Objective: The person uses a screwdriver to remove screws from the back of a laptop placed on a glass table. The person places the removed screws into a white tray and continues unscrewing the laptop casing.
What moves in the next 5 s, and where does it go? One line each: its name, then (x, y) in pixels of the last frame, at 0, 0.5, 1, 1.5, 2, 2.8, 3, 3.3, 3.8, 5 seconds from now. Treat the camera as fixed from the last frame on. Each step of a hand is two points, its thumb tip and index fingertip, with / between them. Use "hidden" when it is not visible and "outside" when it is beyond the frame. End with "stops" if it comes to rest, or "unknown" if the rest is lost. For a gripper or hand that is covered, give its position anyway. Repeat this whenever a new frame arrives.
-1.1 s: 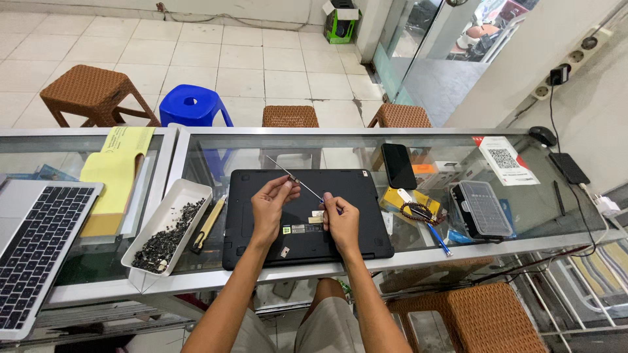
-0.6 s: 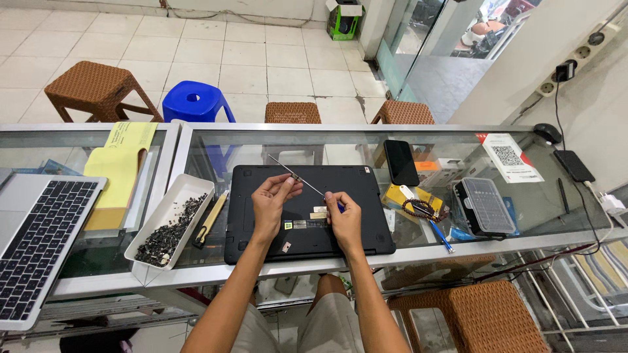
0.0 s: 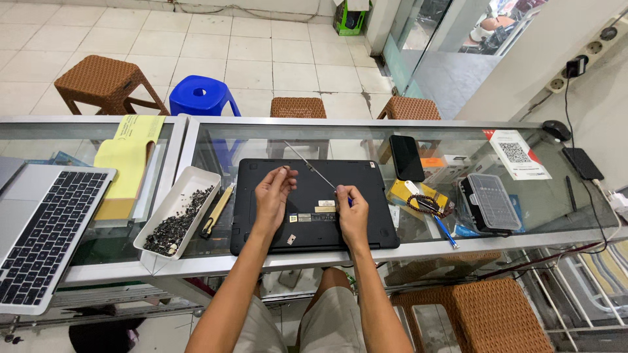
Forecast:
blue-handled screwdriver: (321, 176) (308, 187) (309, 188) (309, 181) (269, 145) (252, 141) (244, 137) (242, 134) (244, 132) (244, 138)
left hand: (286, 172)/(289, 169) (260, 167)/(263, 163) (262, 168)/(264, 165) (266, 170)/(268, 164) (266, 173)/(255, 163) (242, 173)/(244, 164) (234, 151)/(227, 133) (250, 135)/(243, 133) (247, 133)/(243, 132) (238, 157)/(243, 142)
right hand: (342, 186)/(336, 196) (329, 190)/(326, 205) (326, 193)/(325, 203) (325, 186)/(331, 185) (272, 140)/(280, 135) (253, 133)/(257, 124) (238, 127)/(252, 122) (232, 124)/(249, 115) (233, 114)/(250, 108) (242, 125)/(252, 116)

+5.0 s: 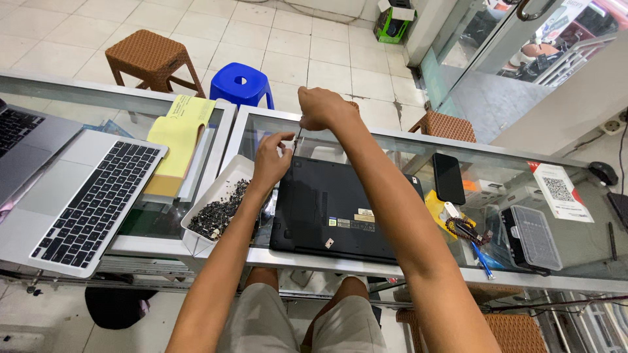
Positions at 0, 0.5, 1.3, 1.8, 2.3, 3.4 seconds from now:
blue-handled screwdriver: (299, 132) (297, 131) (297, 133) (297, 132) (330, 135) (375, 201)
left hand: (287, 150)/(294, 136) (293, 168)/(288, 159) (293, 169)/(288, 160) (294, 169)/(288, 159) (307, 153)/(309, 146) (335, 165)/(339, 161)
right hand: (300, 120)/(310, 113) (292, 119)/(304, 110) (294, 122)/(307, 113) (295, 120)/(307, 114) (336, 128)/(340, 123) (394, 218)/(397, 217)

